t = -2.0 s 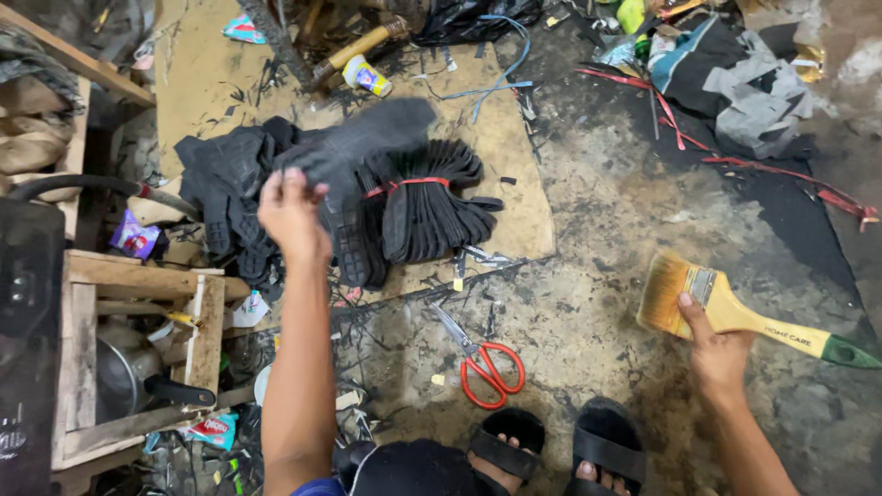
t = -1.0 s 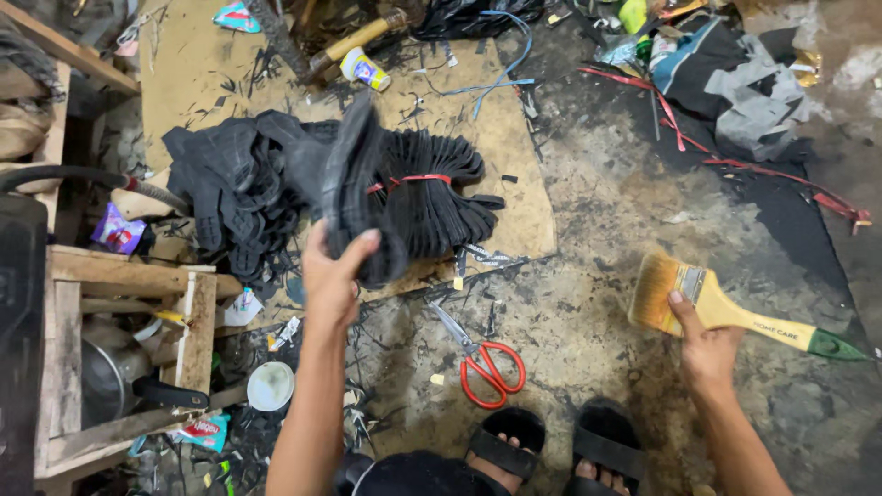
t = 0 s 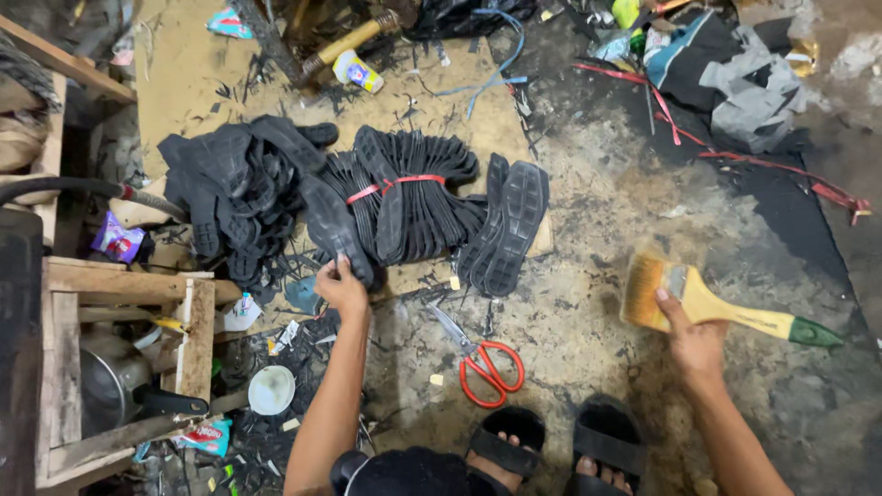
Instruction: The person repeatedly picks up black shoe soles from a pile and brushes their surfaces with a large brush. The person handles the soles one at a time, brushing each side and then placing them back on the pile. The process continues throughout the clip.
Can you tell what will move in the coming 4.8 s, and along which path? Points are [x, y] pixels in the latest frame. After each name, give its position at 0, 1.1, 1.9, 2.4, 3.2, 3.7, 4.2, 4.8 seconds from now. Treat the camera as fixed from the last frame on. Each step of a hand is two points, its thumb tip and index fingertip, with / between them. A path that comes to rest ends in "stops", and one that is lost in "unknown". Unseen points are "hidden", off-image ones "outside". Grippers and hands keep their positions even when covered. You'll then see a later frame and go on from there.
wide yellow brush with green tip: [710, 306] [738, 328] [614, 317] [636, 300] [773, 407] [789, 392] [710, 227] [587, 325]
black shoe sole: [335, 229] [615, 264] [631, 295] [626, 296] [631, 308] [659, 287] [611, 295] [614, 289]
left hand: [334, 244]/[332, 252] [584, 276]/[578, 270] [562, 383]/[574, 359] [559, 383]/[570, 358] [675, 288]/[668, 245] [614, 314]/[608, 277] [546, 377]/[559, 346] [547, 377]/[558, 346]
right hand: [663, 297]/[680, 285] [700, 321]/[718, 330] [637, 294]/[639, 291] [636, 299]/[637, 281] [741, 387]/[750, 384] [742, 363]/[751, 361] [659, 250]/[668, 243] [594, 314]/[595, 302]

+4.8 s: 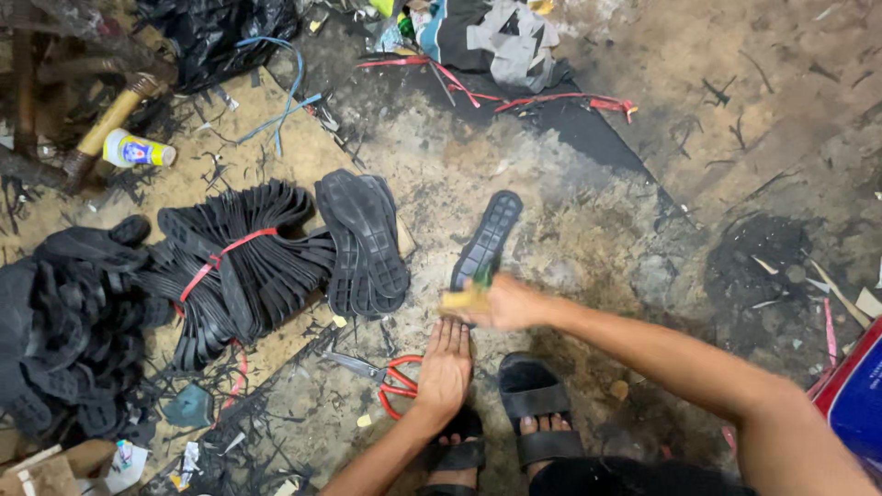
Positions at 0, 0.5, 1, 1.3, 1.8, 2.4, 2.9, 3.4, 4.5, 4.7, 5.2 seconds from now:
wide yellow brush with green tip: [469, 296] [578, 235] [645, 272] [645, 279] [651, 272] [606, 255] [593, 228] [566, 245] [491, 185] [504, 173] [508, 167]
black shoe sole: [484, 251] [486, 253] [172, 151] [503, 232] [76, 238] [487, 289] [473, 325] [472, 237] stops
left hand: [462, 357]/[461, 324] [480, 313]/[451, 279] [243, 206]/[212, 194] [462, 281]/[484, 250] [208, 272]/[189, 258] [451, 316]/[453, 299] [456, 340]/[463, 313] [465, 355]/[461, 316] [448, 332]/[445, 298] stops
right hand: [469, 284]/[467, 273] [545, 237]/[555, 230] [606, 272]/[608, 271] [610, 277]/[615, 272] [613, 269]/[618, 263] [564, 260]/[574, 253] [561, 234]/[576, 230] [541, 246]/[549, 240] [484, 194]/[492, 184] [496, 169]/[505, 155] [500, 186]/[508, 175]

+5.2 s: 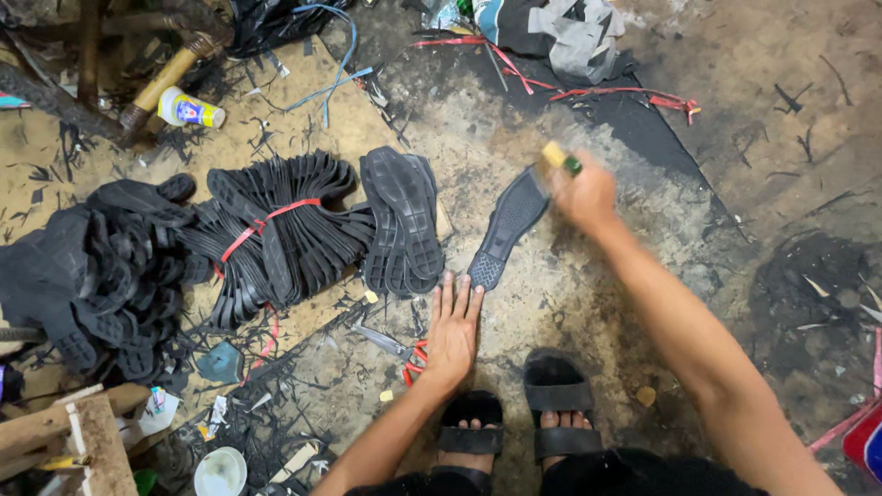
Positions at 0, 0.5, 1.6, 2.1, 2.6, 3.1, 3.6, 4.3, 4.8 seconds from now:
wide yellow brush with green tip: [557, 160] [618, 232] [605, 242] [603, 248] [630, 245] [605, 184] [552, 216] [592, 189] [645, 183]
black shoe sole: [509, 227] [514, 198] [127, 203] [127, 203] hidden hidden hidden hidden hidden
black shoe sole: hidden hidden [420, 190] [434, 190] [548, 244] [537, 252] [534, 253] [535, 250] [543, 245]
left hand: [471, 318]/[478, 284] [473, 249]/[469, 234] [438, 248]/[415, 216] [435, 245]/[433, 210] [510, 276]/[515, 262] [500, 342]/[506, 308] [499, 341]/[506, 308] [498, 345]/[507, 310] [523, 285]/[517, 270]
right hand: [546, 178]/[556, 168] [578, 227]/[589, 224] [570, 246]/[579, 248] [580, 257]/[593, 243] [601, 242]/[610, 245] [576, 213]/[586, 213] [558, 223]/[559, 211] [561, 223]/[567, 215] [605, 166]/[614, 173]

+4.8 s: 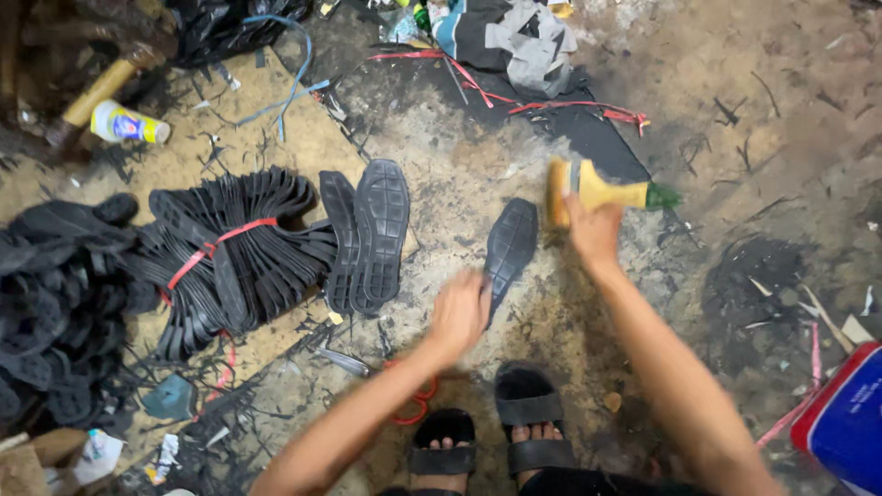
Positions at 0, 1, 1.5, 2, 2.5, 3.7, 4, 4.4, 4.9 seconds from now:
wide yellow brush with green tip: [601, 194] [479, 298] [523, 255] [577, 188] [626, 257] [640, 252] [649, 253] [638, 249] [514, 289]
black shoe sole: [507, 256] [500, 275] [499, 278] [499, 276] [512, 282] [494, 263] [264, 177] [480, 249] [478, 287]
left hand: [489, 297]/[483, 282] [465, 362]/[467, 327] [469, 367]/[469, 328] [469, 356]/[472, 324] [499, 315]/[484, 282] [473, 309]/[490, 280] [278, 243]/[263, 220] [462, 304]/[482, 274] [450, 322]/[451, 309]
right hand: [563, 178]/[571, 184] [483, 288]/[489, 276] [518, 272]/[514, 252] [544, 210]/[552, 207] [586, 245]/[591, 241] [604, 245]/[616, 233] [615, 242]/[628, 230] [606, 240]/[617, 226] [500, 290]/[505, 278]

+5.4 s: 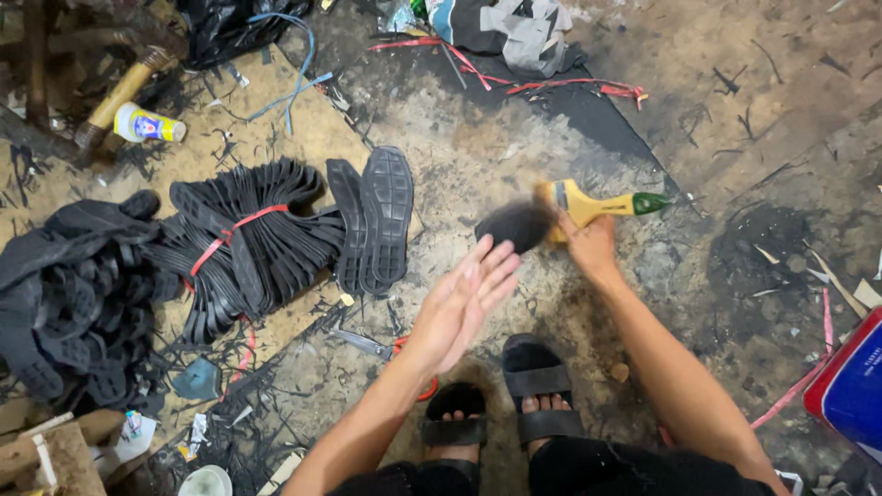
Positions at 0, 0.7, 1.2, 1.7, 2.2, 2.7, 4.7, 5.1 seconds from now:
wide yellow brush with green tip: [587, 208] [485, 193] [499, 178] [532, 131] [558, 142] [593, 212] [537, 177] [512, 172]
black shoe sole: [513, 229] [472, 220] [470, 222] [476, 217] [477, 213] [394, 189] hidden hidden
left hand: [466, 278]/[483, 251] [459, 312]/[459, 278] [459, 312]/[461, 279] [458, 312]/[460, 278] [462, 300]/[455, 272] [370, 222]/[372, 215] [470, 334]/[473, 299] [469, 335]/[474, 303]
right hand: [554, 204]/[565, 201] [479, 214]/[482, 198] [487, 189]/[495, 188] [506, 147]/[525, 153] [523, 152]/[538, 160] [557, 213]/[565, 196] [521, 208]/[515, 190] [494, 200]/[499, 190]

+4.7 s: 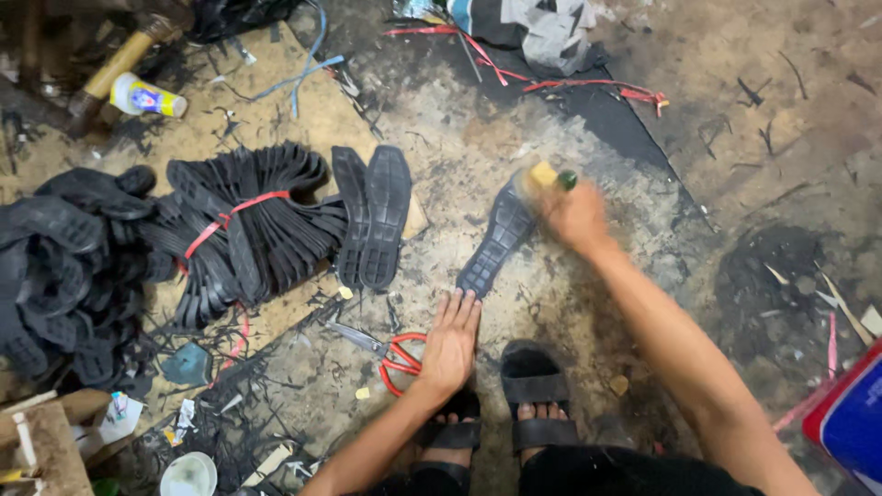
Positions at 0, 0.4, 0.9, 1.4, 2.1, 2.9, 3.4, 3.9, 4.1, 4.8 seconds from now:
wide yellow brush with green tip: [549, 178] [523, 172] [510, 215] [484, 284] [591, 155] [661, 289] [580, 143] [558, 159] [488, 272] [642, 263]
black shoe sole: [500, 234] [498, 237] [500, 235] [506, 232] [502, 232] [521, 224] [506, 243] [504, 242] [506, 238] [511, 230]
left hand: [468, 334]/[474, 299] [467, 335]/[474, 303] [466, 332]/[476, 296] [467, 332]/[476, 296] [472, 314]/[476, 289] [494, 266]/[476, 228] [474, 331]/[477, 297] [475, 331]/[476, 296] [474, 331]/[475, 298] [483, 254]/[472, 240]
right hand: [530, 209]/[525, 190] [503, 199]/[508, 189] [511, 217]/[510, 209] [498, 256]/[497, 245] [559, 165]/[566, 153] [621, 278]/[625, 279] [551, 170]/[569, 160] [534, 184]/[543, 180] [490, 260]/[492, 244] [604, 253]/[610, 253]

